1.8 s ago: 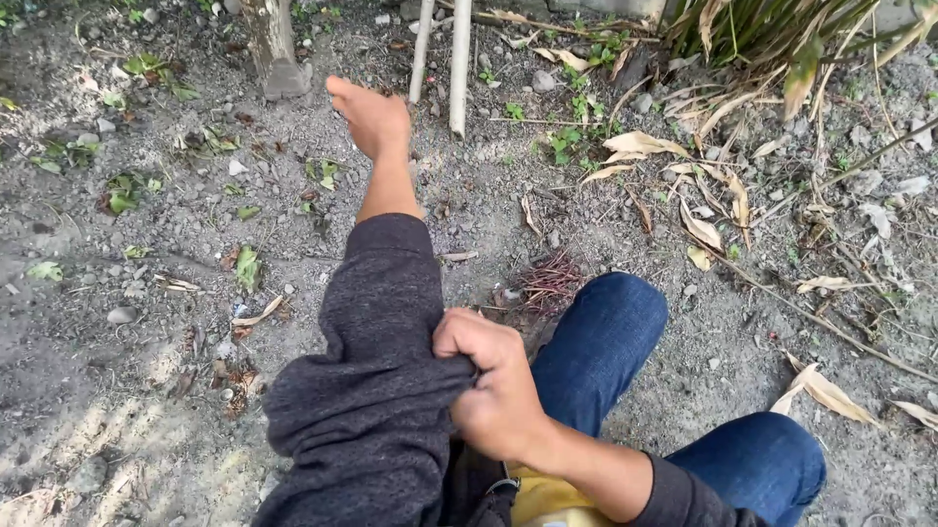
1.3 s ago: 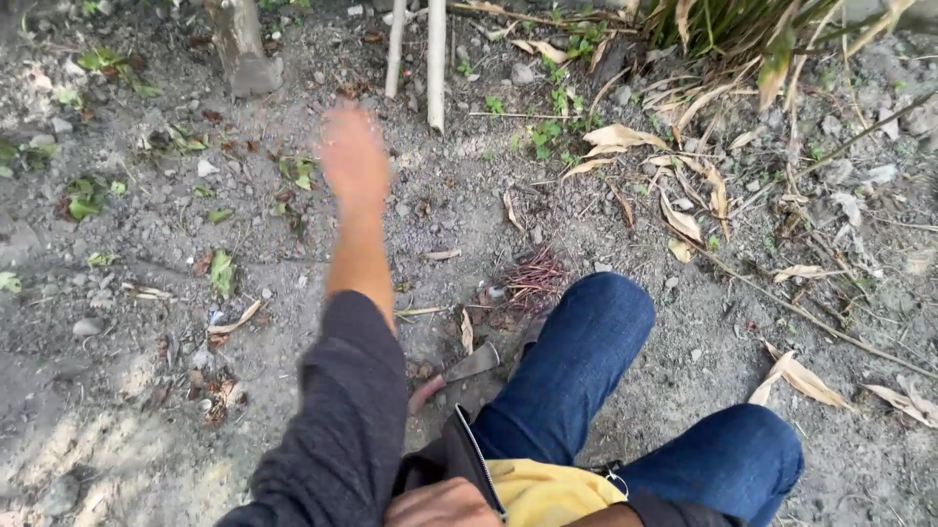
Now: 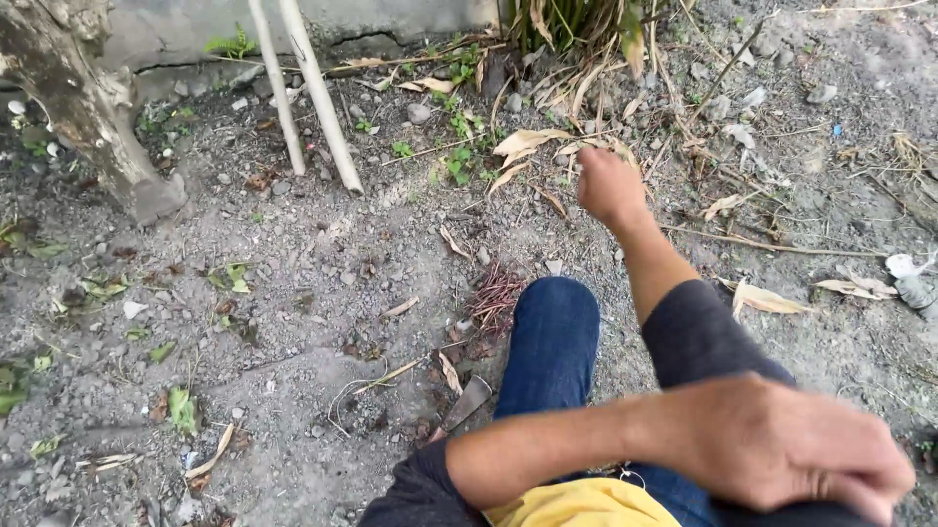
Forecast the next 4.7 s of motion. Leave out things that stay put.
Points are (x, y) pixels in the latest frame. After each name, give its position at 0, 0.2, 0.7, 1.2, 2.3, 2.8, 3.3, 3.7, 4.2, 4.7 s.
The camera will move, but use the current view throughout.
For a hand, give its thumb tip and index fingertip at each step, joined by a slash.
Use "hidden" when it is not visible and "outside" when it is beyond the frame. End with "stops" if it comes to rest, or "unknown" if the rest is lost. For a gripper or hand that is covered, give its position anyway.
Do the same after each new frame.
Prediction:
small metal hand trowel with reddish handle: (460, 410) (460, 410) (460, 410) (460, 410) (460, 410) (450, 384) (694, 172) (819, 290) (796, 337) (869, 436)
left hand: (863, 502)/(870, 490) (793, 450)/(789, 436) (871, 521)/outside (710, 366)/(718, 383) (438, 356)/(428, 335) (452, 420)/(440, 426) (584, 233)/(582, 212) (735, 302)/(747, 284) (705, 376)/(711, 361) (795, 454)/(795, 445)
right hand: (598, 170)/(584, 160) (572, 185)/(552, 161) (550, 190)/(537, 177) (645, 123)/(641, 115) (417, 297)/(418, 286) (435, 336)/(436, 325) (677, 225)/(691, 206) (851, 284)/(860, 271) (866, 335)/(876, 329) (788, 445)/(771, 454)

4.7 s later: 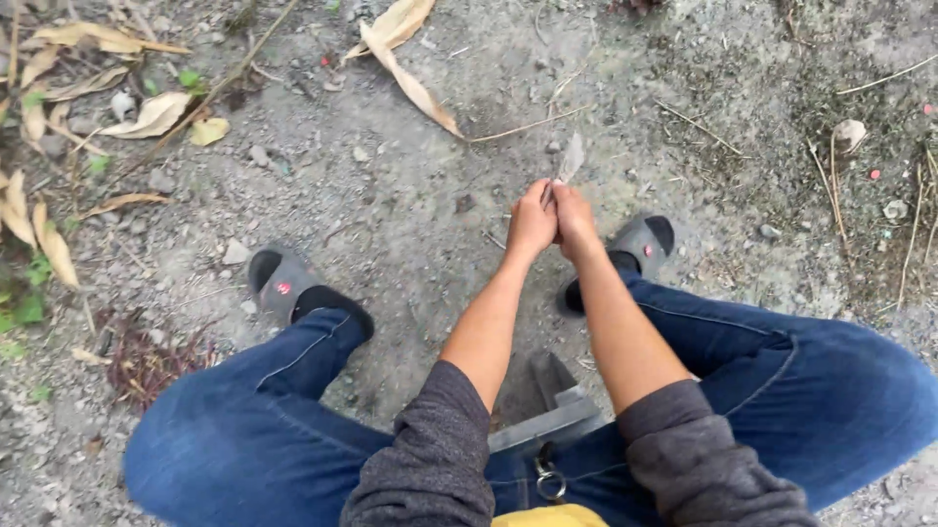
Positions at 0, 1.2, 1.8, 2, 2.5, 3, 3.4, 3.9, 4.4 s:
small metal hand trowel with reddish handle: (563, 173) (440, 153) (291, 282) (269, 269) (313, 257) (325, 258) (324, 275) (327, 237) (314, 225)
left hand: (551, 200)/(546, 182) (430, 175)/(423, 164) (342, 256)/(321, 244) (334, 251)/(321, 240) (348, 235)/(342, 235) (369, 226)/(363, 225) (377, 251)/(370, 249) (384, 233)/(377, 233) (378, 226)/(370, 226)
right hand: (544, 182)/(545, 191) (562, 185)/(553, 185) (371, 244)/(371, 245) (385, 251)/(385, 247) (363, 253)/(364, 247) (345, 243)/(368, 254) (335, 286)/(366, 266) (353, 246)/(364, 243) (342, 237)/(347, 230)

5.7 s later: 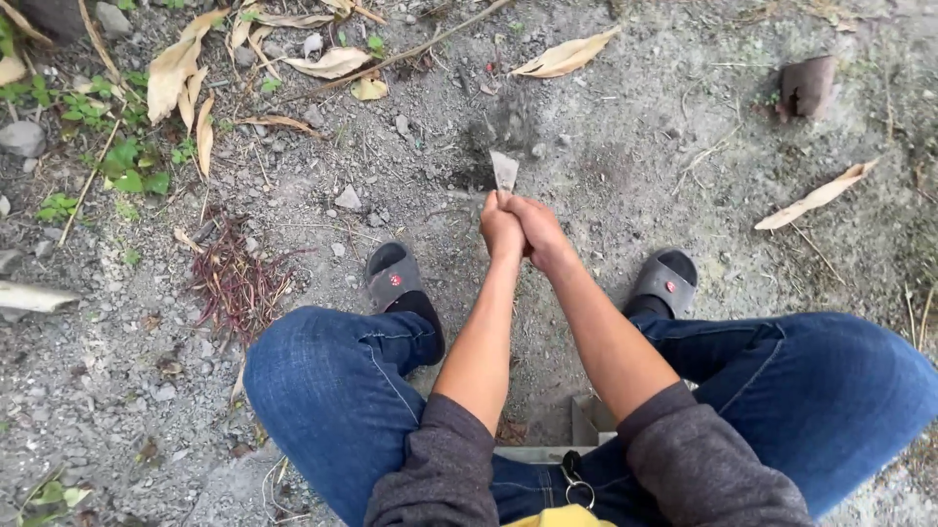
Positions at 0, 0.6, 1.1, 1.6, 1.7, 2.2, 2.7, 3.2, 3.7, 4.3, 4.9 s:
small metal hand trowel with reddish handle: (504, 183) (516, 221) (520, 201) (527, 224) (527, 220) (539, 207) (558, 217) (552, 217) (576, 203) (570, 223) (604, 218)
left hand: (523, 220)/(508, 215) (538, 249)/(522, 243) (543, 238)/(525, 230) (543, 259)/(525, 250) (546, 261)/(528, 252) (567, 261)/(548, 249) (574, 256)/(557, 243) (556, 254)/(554, 231) (584, 230)/(576, 225) (568, 257)/(573, 237) (604, 244)/(601, 241)
right hand: (493, 199)/(499, 202) (503, 231)/(512, 235) (510, 219)/(518, 219) (504, 241)/(523, 236) (508, 241)/(523, 238) (530, 231)/(540, 226) (567, 219)/(551, 222) (552, 218)/(544, 214) (579, 198)/(562, 202) (572, 216)/(557, 217) (583, 219)/(569, 220)

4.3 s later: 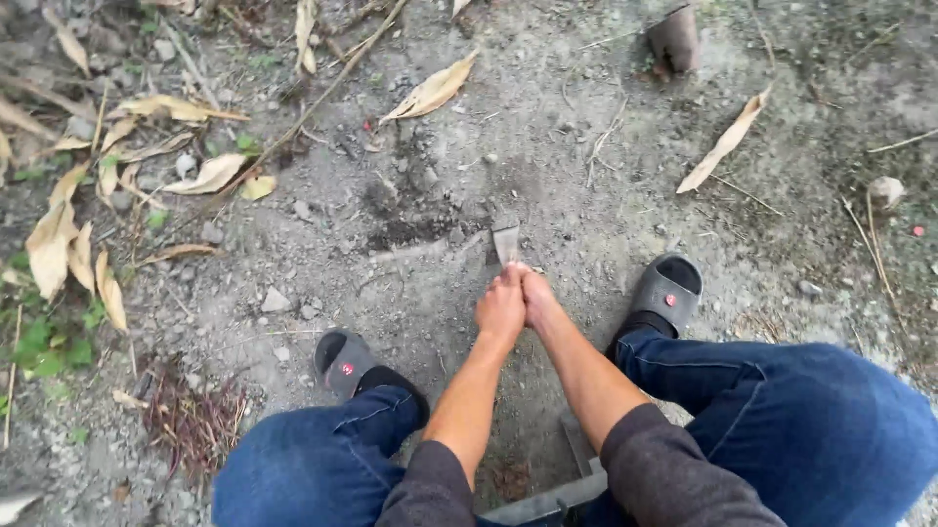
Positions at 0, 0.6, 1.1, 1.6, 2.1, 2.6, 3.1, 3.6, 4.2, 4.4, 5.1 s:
small metal hand trowel with reddish handle: (507, 253) (536, 239) (542, 225) (553, 244) (560, 266) (538, 225) (571, 259) (543, 232) (573, 264) (574, 278) (576, 263)
left hand: (512, 293)/(512, 269) (541, 268)/(539, 264) (545, 260)/(541, 244) (557, 274)/(552, 269) (572, 284)/(560, 267) (539, 265)/(540, 250) (579, 296)/(567, 283) (551, 285)/(543, 258) (589, 309)/(585, 299) (598, 304)/(595, 293) (577, 293)/(578, 280)
right hand: (509, 243)/(496, 248) (520, 244)/(508, 247) (533, 239)/(522, 243) (535, 246)/(524, 247) (556, 271)/(546, 273) (530, 230)/(521, 230) (568, 283)/(561, 283) (534, 246)/(528, 245) (563, 285)/(558, 285) (566, 280)/(562, 279) (561, 258)/(546, 264)

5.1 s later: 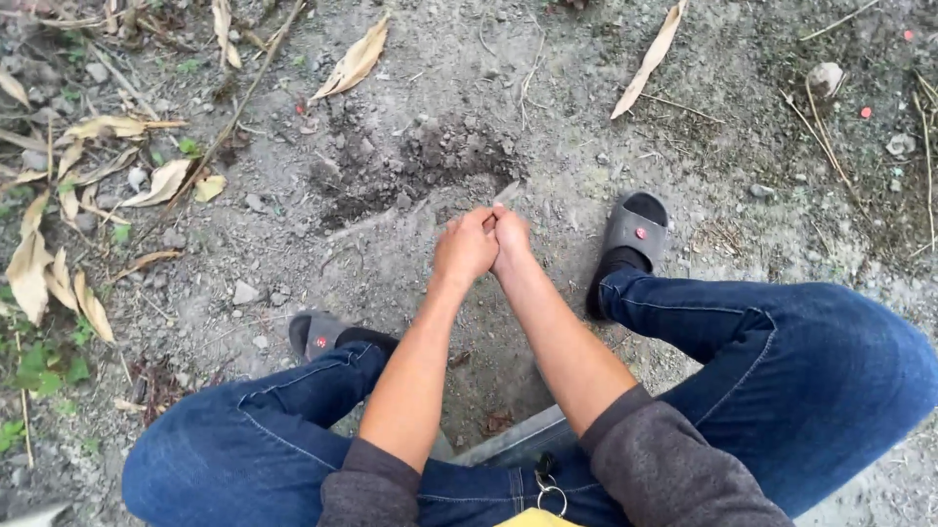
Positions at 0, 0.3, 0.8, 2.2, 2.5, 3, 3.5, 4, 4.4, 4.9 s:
small metal hand trowel with reddish handle: (501, 201) (512, 200) (511, 201) (510, 219) (492, 191) (508, 231) (491, 218) (500, 224) (521, 242) (503, 242)
left hand: (494, 225)/(497, 214) (516, 227)/(517, 223) (517, 237)/(516, 227) (515, 233)/(515, 220) (476, 217)/(481, 214) (518, 254)/(513, 257) (493, 235)/(496, 227) (501, 248)/(505, 244) (534, 280)/(525, 267) (500, 268)/(500, 255)
right hand: (496, 203)/(482, 211) (518, 207)/(510, 213) (506, 213)/(512, 212) (513, 218)/(519, 216) (487, 205)/(496, 202) (509, 250)/(519, 245) (492, 225)/(503, 222) (488, 236)/(501, 230) (519, 264)/(531, 257) (490, 238)/(504, 227)

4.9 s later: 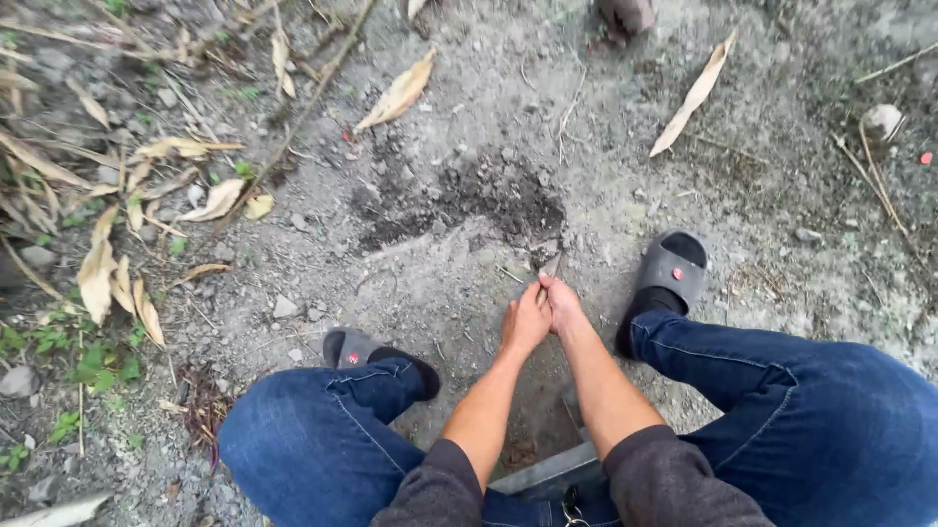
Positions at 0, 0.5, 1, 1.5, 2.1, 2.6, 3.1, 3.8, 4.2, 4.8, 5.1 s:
small metal hand trowel with reddish handle: (547, 274) (535, 253) (556, 255) (526, 217) (560, 266) (538, 243) (564, 290) (558, 286) (534, 248) (544, 295) (540, 296)
left hand: (543, 299)/(543, 286) (531, 281)/(536, 268) (567, 293)/(565, 287) (514, 245)/(519, 239) (562, 298)/(561, 292) (524, 275)/(530, 269) (561, 313)/(565, 305) (553, 320)/(550, 311) (513, 277)/(519, 273) (543, 336)/(537, 322) (543, 332)/(536, 314)
right hand: (533, 268)/(546, 258) (518, 262)/(536, 251) (549, 280)/(565, 272) (509, 237)/(529, 228) (541, 283)/(562, 273) (520, 261)/(543, 250) (533, 296)/(558, 283) (530, 306)/(555, 294) (498, 263)/(528, 249) (526, 324)/(556, 309) (522, 312)/(551, 294)

